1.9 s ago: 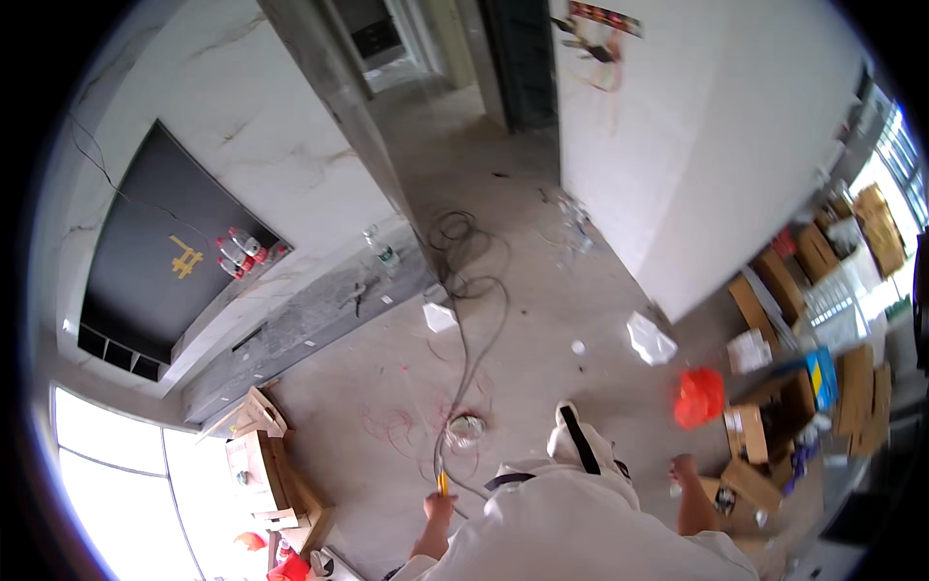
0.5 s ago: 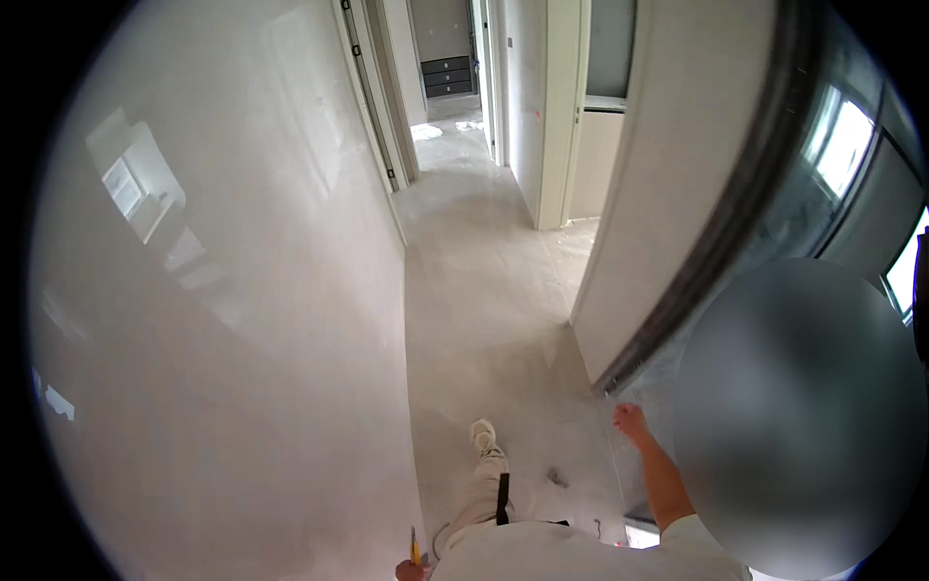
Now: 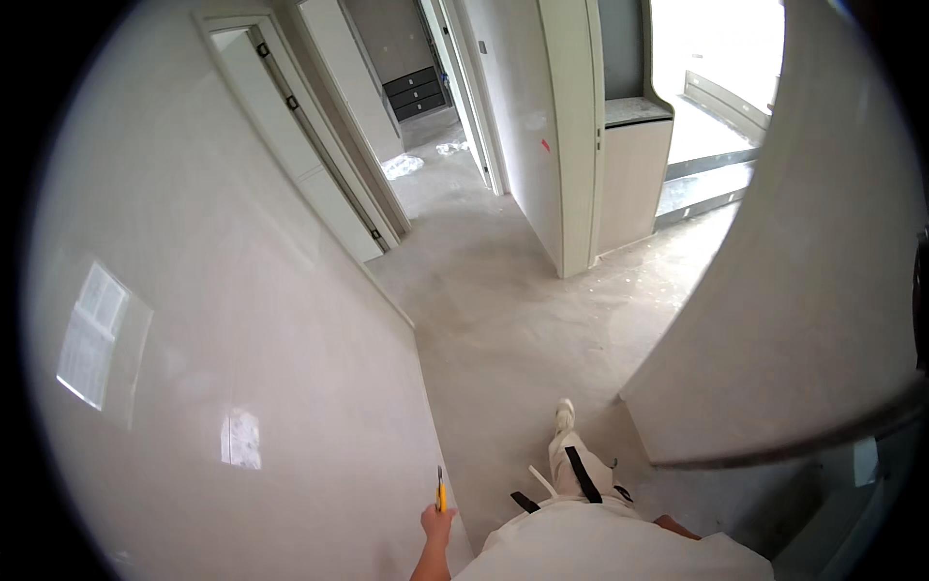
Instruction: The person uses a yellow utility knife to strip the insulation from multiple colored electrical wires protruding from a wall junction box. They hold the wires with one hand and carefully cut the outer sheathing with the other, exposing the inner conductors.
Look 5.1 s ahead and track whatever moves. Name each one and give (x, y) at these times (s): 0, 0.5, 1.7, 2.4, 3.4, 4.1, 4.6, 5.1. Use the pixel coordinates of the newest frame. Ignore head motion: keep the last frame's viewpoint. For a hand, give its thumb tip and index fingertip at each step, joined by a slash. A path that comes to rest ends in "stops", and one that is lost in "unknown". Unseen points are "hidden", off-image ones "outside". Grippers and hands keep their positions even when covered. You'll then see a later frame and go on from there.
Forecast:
yellow utility knife: (441, 495) (416, 313) (419, 99) (374, 109) (332, 139) (323, 145) stops
left hand: (454, 513)/(444, 517) (433, 317)/(424, 324) (412, 127)/(409, 132) (358, 119)/(355, 121) (319, 113)/(317, 114) (325, 109)/(326, 107) (315, 112)/(316, 114) (319, 111)/(318, 111)
right hand: (643, 523)/(646, 524) (544, 252)/(545, 254) (419, 96)/(419, 98) (374, 108)/(375, 110) (332, 138)/(334, 140) (323, 144)/(324, 146) stops

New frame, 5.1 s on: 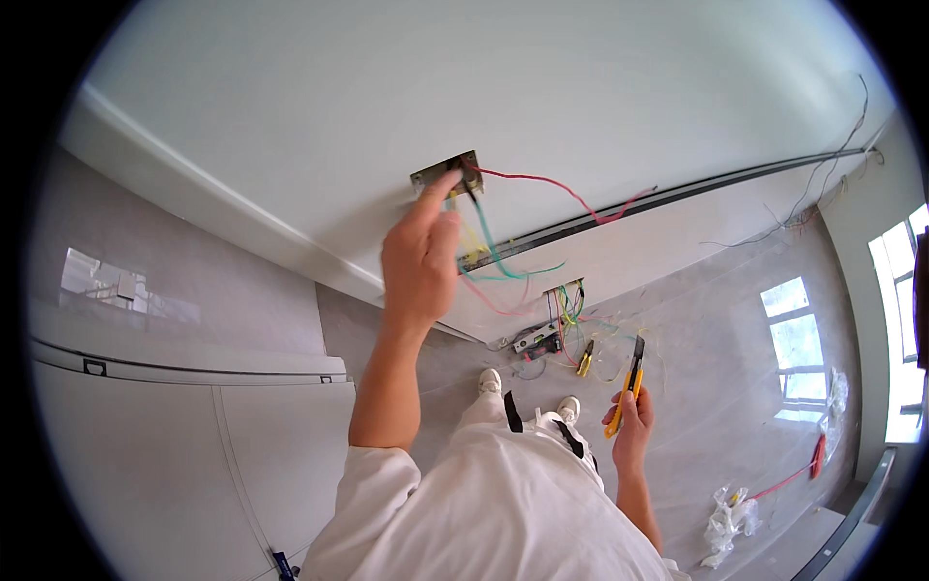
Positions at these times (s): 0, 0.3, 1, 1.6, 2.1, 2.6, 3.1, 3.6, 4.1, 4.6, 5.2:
yellow utility knife: (629, 388) (626, 386) (628, 378) (548, 294) (514, 255) (517, 243) (512, 265) (508, 258) (513, 257) (500, 235) (485, 285)
bunch of red, yellow and green wires: (486, 232) (486, 229) (439, 227) (429, 235) (433, 228) (433, 236) (426, 226) (439, 237) (454, 234) (424, 222) (456, 238)
left hand: (465, 218)/(443, 179) (503, 220)/(484, 187) (469, 256)/(467, 247) (427, 259)/(431, 248) (428, 252)/(438, 240) (423, 257)/(437, 246) (425, 250)/(434, 241) (473, 262)/(479, 224) (480, 255)/(487, 224) (438, 248)/(434, 222) (465, 296)/(468, 261)
right hand: (630, 393)/(624, 387) (628, 391)/(622, 384) (633, 385)/(624, 374) (547, 335)/(562, 277) (524, 305)/(521, 236) (524, 323)/(525, 229) (525, 321)/(502, 241) (514, 325)/(492, 237) (514, 316)/(494, 230) (513, 304)/(516, 223) (489, 265)/(468, 237)

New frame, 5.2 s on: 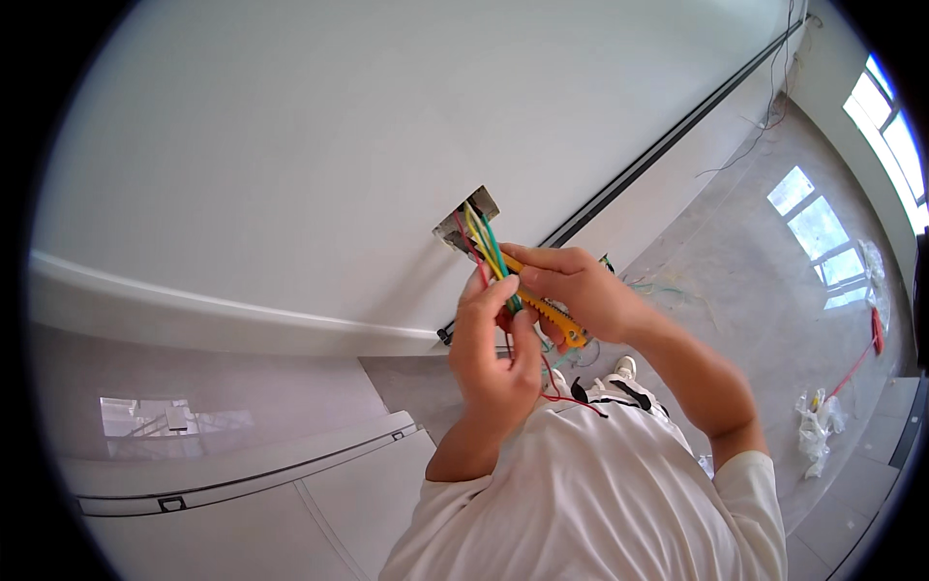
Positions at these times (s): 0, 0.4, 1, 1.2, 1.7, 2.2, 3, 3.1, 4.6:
yellow utility knife: (531, 295) (647, 317) (678, 335) (685, 338) (725, 364) hidden hidden hidden (696, 340)
bunch of red, yellow and green wires: (493, 264) (499, 269) (512, 254) stops
left hand: (518, 312)/(510, 280) (529, 283)/(472, 231) (501, 333)/(490, 334) (543, 366)/(535, 362) (559, 485)/(547, 489) (600, 487)/(598, 496) (606, 476)/(602, 483) (606, 476)/(602, 483) (577, 453)/(576, 459)
right hand: (529, 276)/(498, 259) (660, 319)/(637, 294) (686, 336)/(673, 319) (693, 343)/(682, 330) (728, 355)/(724, 355) (728, 370)/(728, 373) (735, 390)/(726, 368) (733, 389)/(725, 370) (693, 344)/(699, 345)

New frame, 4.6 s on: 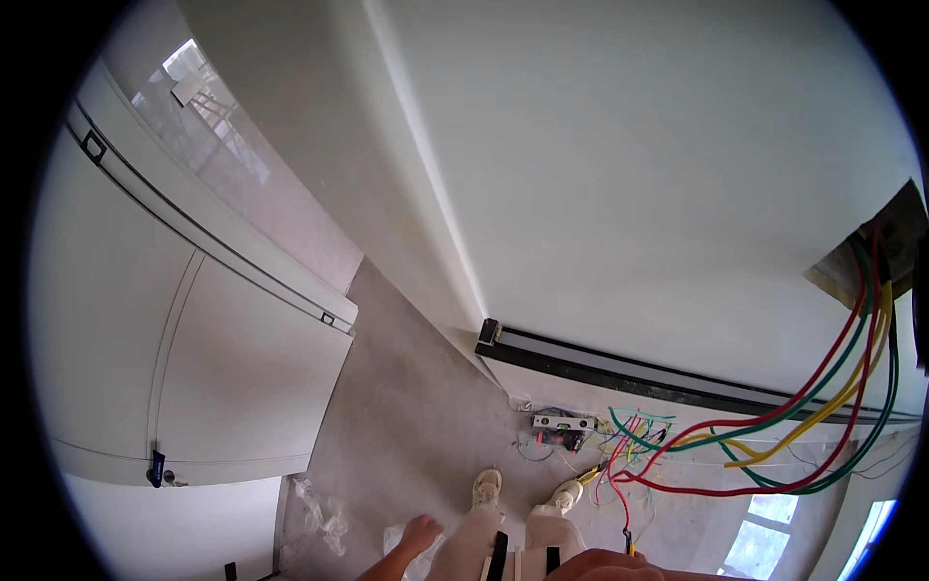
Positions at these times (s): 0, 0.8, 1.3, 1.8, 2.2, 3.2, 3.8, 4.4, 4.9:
yellow utility knife: (630, 549) (579, 474) (535, 407) (531, 389) (528, 381) (541, 390) (524, 392) (548, 403) (514, 489)
left hand: (441, 528)/(435, 528) (451, 449)/(441, 406) (453, 417)/(466, 368) (452, 416)/(466, 364) (456, 415)/(469, 364) (457, 424)/(473, 370) (453, 426)/(470, 372) (460, 413)/(482, 350) (422, 402)/(434, 386)
right hand: (625, 551)/(627, 554) (591, 539)/(596, 456) (544, 464)/(561, 390) (550, 449)/(555, 396) (539, 437)/(549, 381) (555, 444)/(562, 410) (532, 445)/(548, 395) (557, 462)/(568, 401) (541, 548)/(532, 476)

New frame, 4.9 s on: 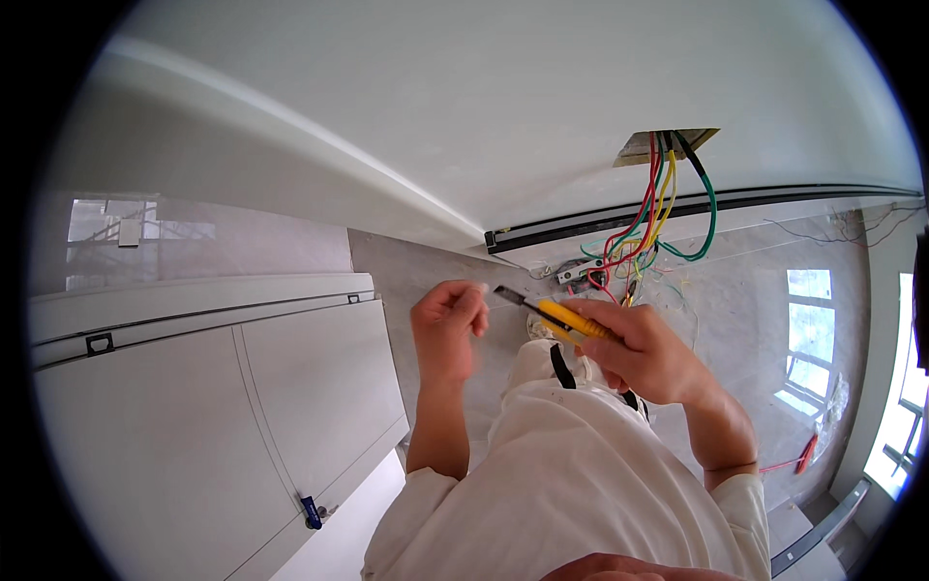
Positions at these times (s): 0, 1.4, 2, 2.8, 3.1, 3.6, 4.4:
yellow utility knife: (562, 318) (549, 258) (566, 310) (555, 256) stops
left hand: (481, 300)/(480, 286) (506, 281)/(504, 239) (479, 313)/(482, 271) (506, 270)/(509, 237) (508, 271)/(508, 237) (515, 284)/(514, 233) (511, 275)/(510, 234)
right hand: (592, 344)/(568, 308) (574, 290)/(565, 247) (590, 340)/(579, 291) (575, 285)/(578, 261) (582, 282)/(571, 249) (580, 282)/(572, 262) (581, 282)/(571, 255)

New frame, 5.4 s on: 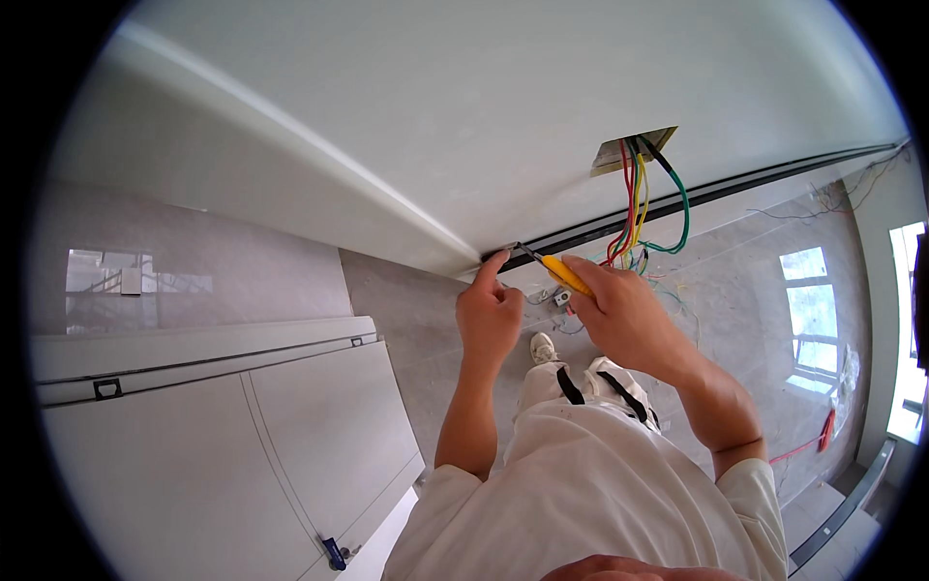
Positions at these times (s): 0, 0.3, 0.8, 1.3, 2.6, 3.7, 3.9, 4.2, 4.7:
yellow utility knife: (563, 273) (558, 275) (555, 272) (600, 359) (666, 375) (669, 324) (674, 305) (671, 292) (647, 312)
left hand: (510, 295)/(504, 258) (515, 294)/(505, 258) (511, 295)/(504, 257) (516, 336)/(506, 309) (583, 403)/(571, 408) (590, 345)/(586, 338) (614, 298)/(607, 282) (626, 262)/(614, 244) (628, 260)/(611, 246)
right hand: (581, 295)/(571, 265) (579, 299)/(570, 267) (570, 292)/(569, 286) (622, 376)/(602, 342) (668, 380)/(666, 374) (670, 331)/(665, 320) (672, 312)/(670, 300) (669, 299)/(668, 286) (644, 328)/(645, 305)

